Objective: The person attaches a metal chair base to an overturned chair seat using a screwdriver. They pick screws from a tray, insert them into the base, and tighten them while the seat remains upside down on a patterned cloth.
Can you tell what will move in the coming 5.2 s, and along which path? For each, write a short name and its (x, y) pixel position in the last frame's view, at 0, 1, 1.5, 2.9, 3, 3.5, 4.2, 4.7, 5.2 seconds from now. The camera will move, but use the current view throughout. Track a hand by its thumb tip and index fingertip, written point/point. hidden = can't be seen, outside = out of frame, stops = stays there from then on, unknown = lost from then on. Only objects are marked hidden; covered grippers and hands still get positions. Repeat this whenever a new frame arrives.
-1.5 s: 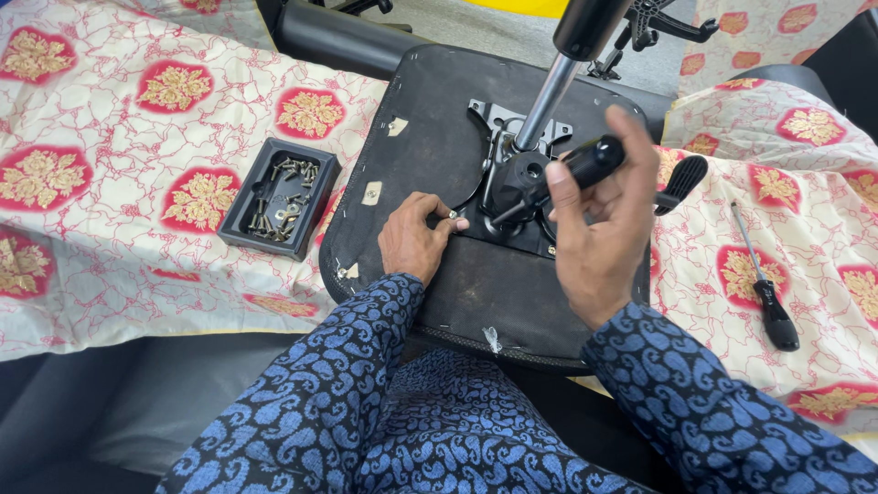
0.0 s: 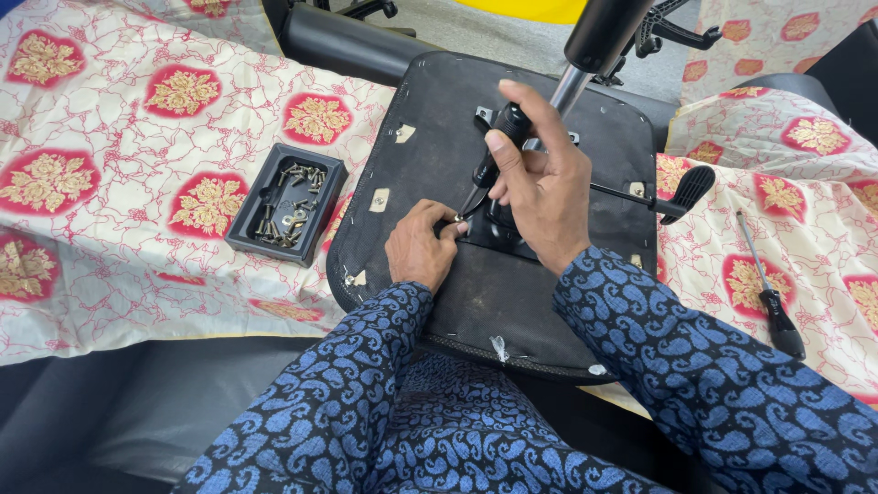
short black-handled screwdriver: (491, 165) (487, 162) (526, 165) (665, 270) (665, 270) (665, 270) hidden hidden hidden
long black-handled screwdriver: (768, 295) (768, 295) (768, 295) (765, 299) (763, 300) (765, 248) (636, 244) (550, 192) (533, 165)
right hand: (492, 138)/(509, 82) (478, 132)/(485, 90) (556, 119)/(574, 91) (760, 335)/(780, 347) (761, 332)/(780, 346) (747, 263)/(737, 275) (686, 216)/(697, 227) (542, 155)/(593, 90) (542, 122)/(598, 53)

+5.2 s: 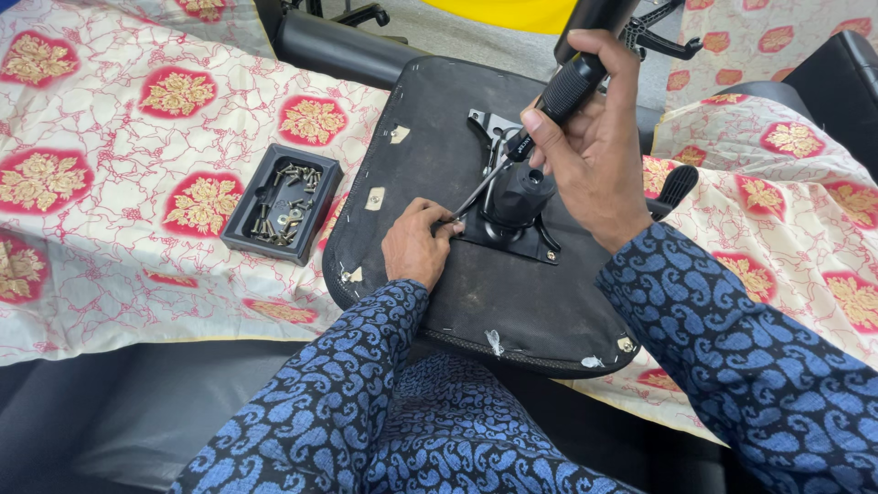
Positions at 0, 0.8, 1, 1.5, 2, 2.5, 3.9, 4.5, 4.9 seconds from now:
long black-handled screwdriver: (521, 147) (500, 126) (497, 121) (500, 129) (510, 129) (527, 134) (519, 138) (511, 128) (502, 146)
right hand: (530, 116)/(581, 49) (517, 88)/(535, 13) (512, 87)/(523, 6) (514, 100)/(540, 21) (533, 90)/(573, 23) (555, 92)/(605, 30) (538, 106)/(583, 30) (531, 87)/(560, 9) (525, 106)/(540, 54)

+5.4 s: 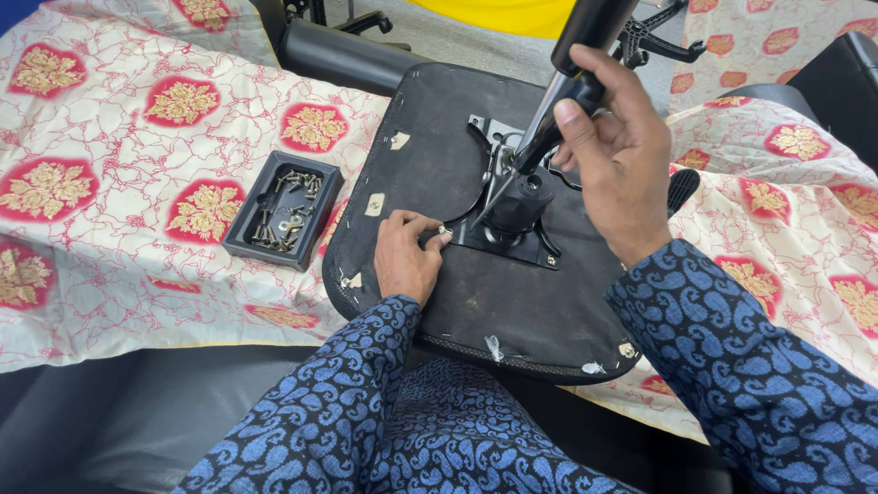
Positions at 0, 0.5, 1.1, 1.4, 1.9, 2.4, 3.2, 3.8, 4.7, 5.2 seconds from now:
small metal screw: (443, 229) (430, 213) (431, 222) (433, 224) (447, 230) (456, 217) (448, 221) stops
left hand: (447, 237)/(440, 232) (434, 217)/(429, 217) (435, 227)/(433, 223) (437, 227)/(435, 226) (446, 233)/(444, 230) (454, 221)/(450, 219) (448, 226)/(444, 224) (450, 230)/(446, 225) stops
right hand: (561, 110)/(576, 54) (538, 126)/(557, 66) (539, 127)/(556, 67) (533, 124)/(549, 65) (540, 128)/(558, 69) (539, 130)/(562, 74) (533, 140)/(553, 84) (548, 139)/(573, 84) (539, 136)/(565, 78) (523, 136)/(549, 77)

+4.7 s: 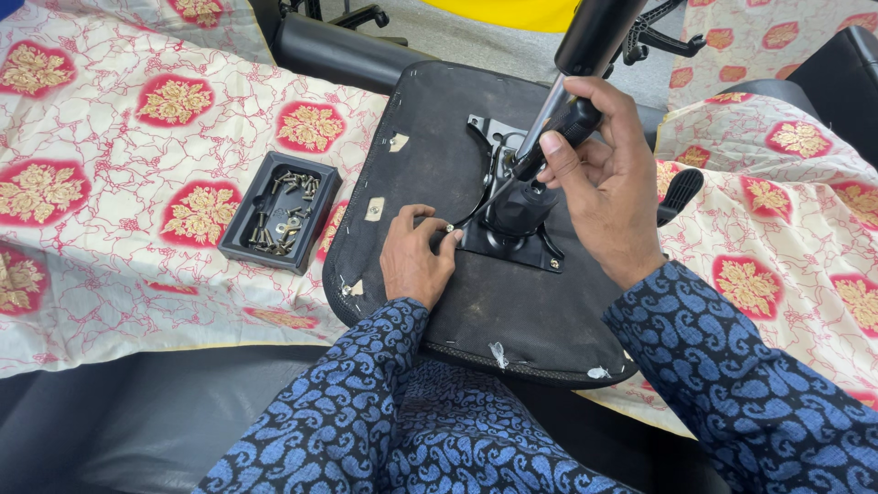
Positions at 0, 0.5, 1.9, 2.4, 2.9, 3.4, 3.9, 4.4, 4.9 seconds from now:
long black-handled screwdriver: (530, 165) (520, 164) (510, 157) (498, 155) (466, 150) (484, 150) (491, 154) (493, 150) (507, 153)
right hand: (545, 142)/(572, 83) (529, 142)/(555, 82) (534, 116)/(559, 41) (532, 110)/(543, 32) (474, 106)/(474, 41) (490, 102)/(506, 39) (506, 104)/(514, 53) (510, 98)/(515, 39) (546, 89)/(545, 46)

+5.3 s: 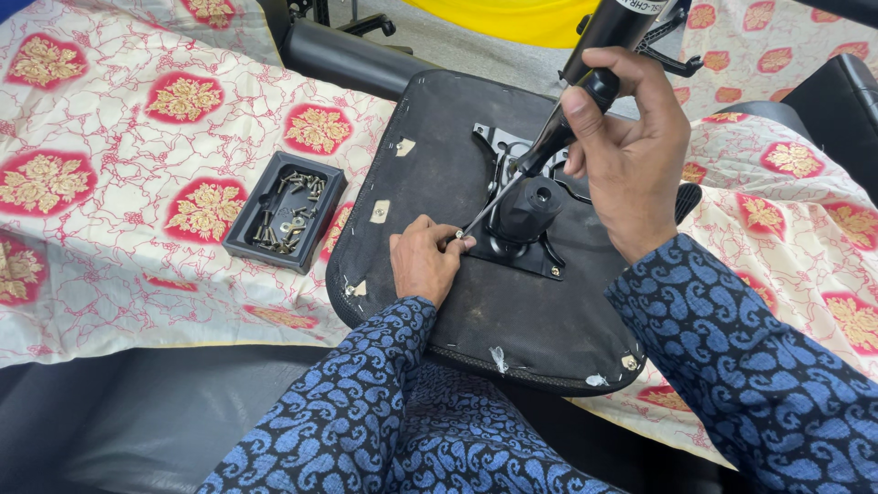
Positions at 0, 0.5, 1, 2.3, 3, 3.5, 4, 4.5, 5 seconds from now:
long black-handled screwdriver: (535, 159) (526, 157) (523, 157) (506, 150) (508, 147) (511, 143) (515, 140) (526, 152) (523, 154)
right hand: (568, 100)/(589, 63) (545, 115)/(575, 46) (541, 116)/(575, 48) (527, 100)/(543, 40) (552, 91)/(556, 18) (553, 82)/(548, 17) (559, 85)/(562, 14) (559, 101)/(568, 47) (557, 102)/(564, 43)

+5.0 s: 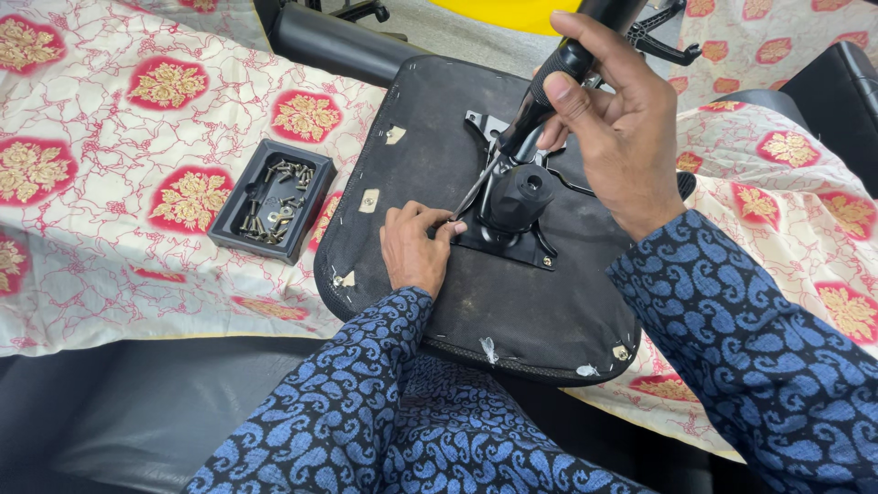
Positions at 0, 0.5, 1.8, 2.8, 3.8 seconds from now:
long black-handled screwdriver: (516, 139) (510, 136) (507, 130) (504, 131) (498, 140)
right hand: (550, 84)/(559, 22) (540, 85)/(547, 28) (553, 72)/(546, 11) (515, 74)/(524, 25) (521, 92)/(522, 37)

